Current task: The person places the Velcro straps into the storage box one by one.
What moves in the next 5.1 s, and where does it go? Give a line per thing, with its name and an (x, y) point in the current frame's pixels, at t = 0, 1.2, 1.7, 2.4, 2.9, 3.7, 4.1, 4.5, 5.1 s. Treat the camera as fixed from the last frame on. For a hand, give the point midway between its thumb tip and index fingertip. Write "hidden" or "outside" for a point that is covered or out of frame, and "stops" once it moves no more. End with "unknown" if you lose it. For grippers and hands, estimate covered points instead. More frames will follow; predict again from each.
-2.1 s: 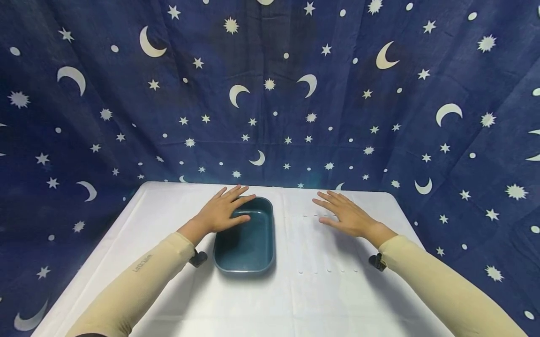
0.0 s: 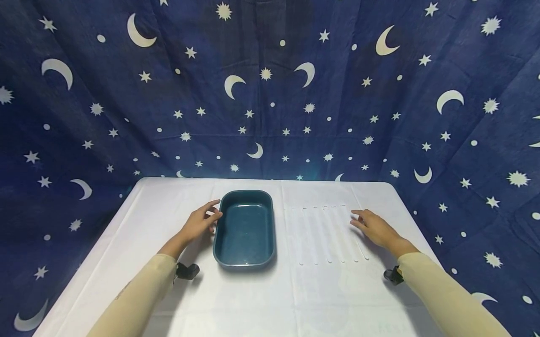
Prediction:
right hand: (355, 217) (354, 225) stops

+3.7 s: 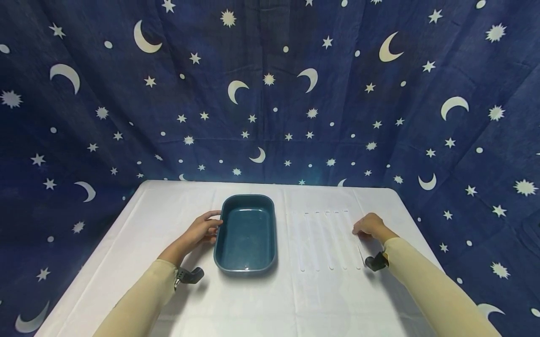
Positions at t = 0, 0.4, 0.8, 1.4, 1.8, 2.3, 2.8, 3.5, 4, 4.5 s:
white Velcro strap: (355, 235) (355, 235) (355, 234) (354, 234) (354, 233) (353, 229) (352, 224) (354, 221) (353, 218) (351, 225)
right hand: (360, 234) (360, 233) (361, 233) (358, 233) (359, 232) (358, 230) (355, 225) stops

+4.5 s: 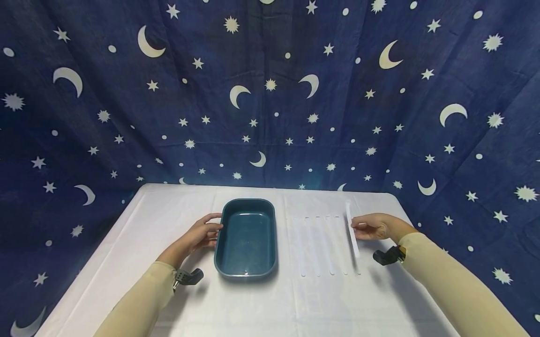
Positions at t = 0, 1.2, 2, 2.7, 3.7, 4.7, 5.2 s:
white Velcro strap: (352, 229) (326, 232) (311, 235) (297, 234) (275, 231) (258, 226) (248, 229)
right hand: (354, 227) (328, 232) (312, 232) (297, 229) (276, 229) (259, 223) (249, 227)

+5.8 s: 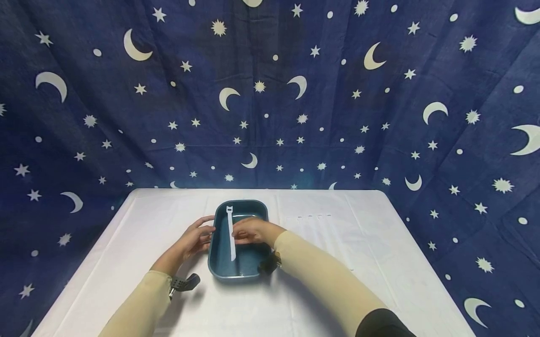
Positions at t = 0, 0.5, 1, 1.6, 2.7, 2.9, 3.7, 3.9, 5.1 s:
white Velcro strap: (231, 233) (230, 236) (228, 245) stops
right hand: (232, 234) (231, 237) (230, 240) (243, 223) (333, 221) (337, 223) (339, 233) stops

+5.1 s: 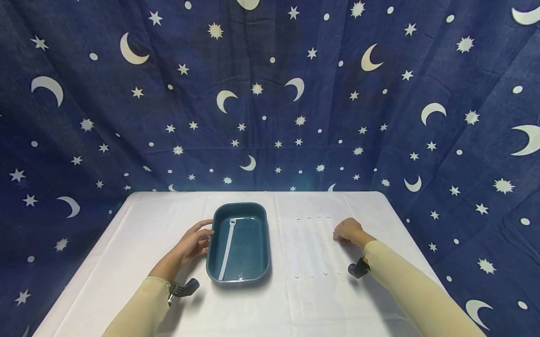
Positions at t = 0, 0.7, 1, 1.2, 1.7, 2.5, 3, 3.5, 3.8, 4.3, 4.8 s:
white Velcro strap: (338, 243) (339, 243) (339, 243) (339, 243) (338, 243) (335, 239) (333, 233) (329, 235) (325, 236) (319, 235) (315, 234)
right hand: (339, 238) (340, 237) (339, 237) (339, 237) (339, 236) (338, 236) (337, 233) (331, 237) (329, 238) (324, 237) (318, 234)

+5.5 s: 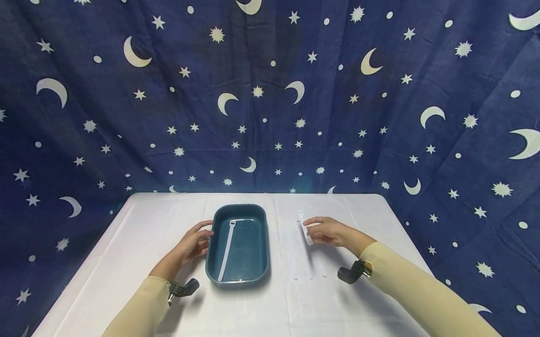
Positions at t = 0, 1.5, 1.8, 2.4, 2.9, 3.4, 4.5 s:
white Velcro strap: (305, 232) (260, 230) (252, 234) (243, 237) (238, 241) (237, 242) (235, 246)
right hand: (307, 231) (262, 229) (253, 231) (244, 237) (240, 239) (239, 241) (238, 247)

